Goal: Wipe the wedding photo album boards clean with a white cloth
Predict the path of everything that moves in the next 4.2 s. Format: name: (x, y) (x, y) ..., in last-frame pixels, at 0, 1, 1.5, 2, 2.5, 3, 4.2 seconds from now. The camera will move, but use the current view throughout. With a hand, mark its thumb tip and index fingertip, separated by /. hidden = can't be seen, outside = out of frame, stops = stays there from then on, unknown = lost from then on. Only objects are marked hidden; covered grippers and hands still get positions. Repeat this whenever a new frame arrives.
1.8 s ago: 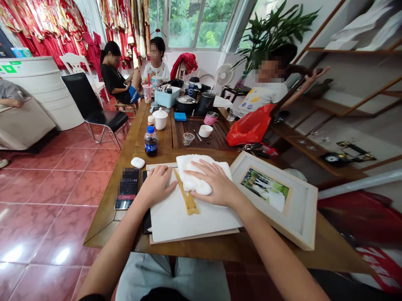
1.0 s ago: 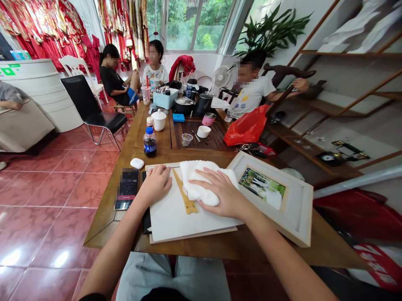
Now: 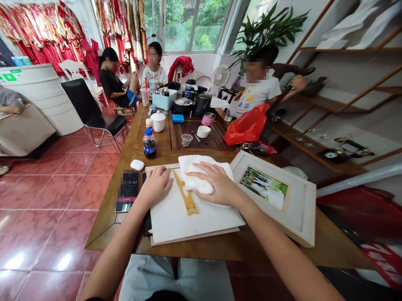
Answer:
white cloth: (203, 175) (206, 175) (221, 203) (194, 177) (206, 199) (196, 178) (213, 202)
right hand: (197, 192)/(187, 176) (200, 192)/(191, 177) (216, 213)/(203, 197) (187, 189)/(178, 179) (201, 220)/(186, 205) (189, 198)/(178, 184) (205, 225)/(190, 205)

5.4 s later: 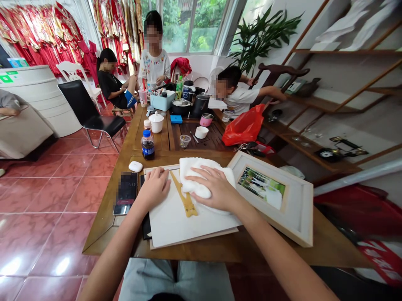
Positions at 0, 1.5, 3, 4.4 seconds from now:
white cloth: (205, 178) (223, 205) (182, 230) (213, 222)
right hand: (193, 194)/(186, 180) (220, 214)/(209, 199) (166, 268)/(160, 239) (198, 246)/(188, 227)

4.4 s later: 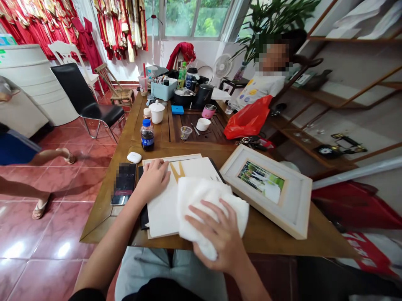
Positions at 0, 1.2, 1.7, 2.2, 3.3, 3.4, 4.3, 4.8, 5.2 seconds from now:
white cloth: (211, 214) (205, 212) (234, 204) (181, 221) (224, 205) (229, 205) (226, 209) (204, 213) (205, 213)
left hand: (169, 172)/(170, 164) (167, 172)/(160, 164) stops
right hand: (195, 236)/(186, 218) (188, 235)/(178, 216) (214, 221)/(205, 206) (166, 254)/(156, 231) (205, 222)/(197, 208) (209, 220)/(201, 206) (206, 229)/(198, 213) (192, 238)/(181, 219) (187, 237)/(179, 219)

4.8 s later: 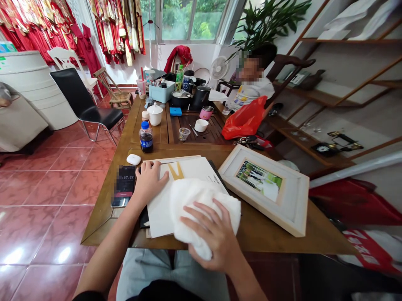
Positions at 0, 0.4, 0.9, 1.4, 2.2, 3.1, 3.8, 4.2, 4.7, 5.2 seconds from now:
white cloth: (204, 213) (205, 213) (214, 210) (189, 217) (223, 198) (214, 175) (203, 167) (191, 166) (203, 194) (194, 172)
right hand: (193, 238)/(182, 220) (188, 237)/(180, 219) (200, 231)/(191, 214) (172, 244)/(165, 225) (207, 215)/(198, 201) (200, 192)/(192, 178) (188, 173)/(182, 164) (178, 179)/(170, 170) (196, 217)/(182, 205) (186, 190)/(173, 175)

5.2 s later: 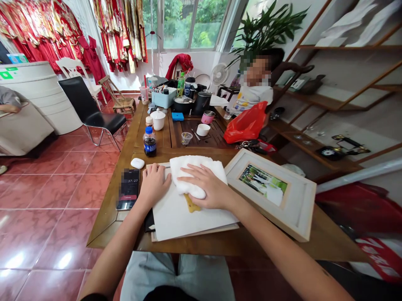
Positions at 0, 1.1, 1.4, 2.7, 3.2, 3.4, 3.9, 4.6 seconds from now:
white cloth: (197, 176) (206, 189) (203, 183) (184, 207) (183, 217) (196, 203) (194, 217) (212, 218)
right hand: (189, 194)/(176, 179) (200, 212)/(184, 195) (193, 203)/(181, 187) (169, 231)/(161, 216) (167, 246)/(158, 228) (177, 227)/(170, 214) (180, 248)/(170, 229) (199, 243)/(189, 225)

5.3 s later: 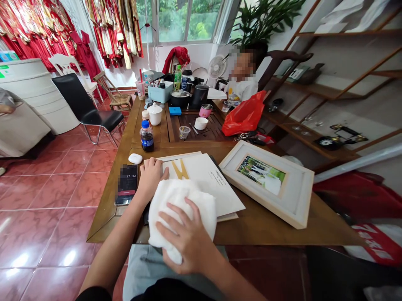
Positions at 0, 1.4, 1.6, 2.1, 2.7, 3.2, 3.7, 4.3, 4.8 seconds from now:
white cloth: (182, 216) (207, 165) (216, 176) (215, 178) (198, 174) (200, 177) (193, 171) (204, 191) (205, 176)
white album board with gold emblem: (193, 191) (193, 192) (193, 192) (193, 192) (193, 192) (192, 192) (193, 192) (194, 192) (188, 197)
left hand: (167, 168)/(163, 165) (167, 168)/(164, 166) (167, 168)/(165, 166) (168, 168)/(165, 166) (167, 168)/(165, 166) (167, 168)/(164, 166) (159, 169)/(163, 165) (158, 170)/(162, 165) (163, 188)/(160, 174)
right hand: (163, 248)/(156, 226) (192, 176)/(186, 163) (204, 195)/(193, 178) (199, 184)/(192, 175) (190, 193)/(178, 184) (192, 197)/(178, 186) (186, 191)/(173, 180) (199, 214)/(180, 198) (200, 185)/(190, 174)

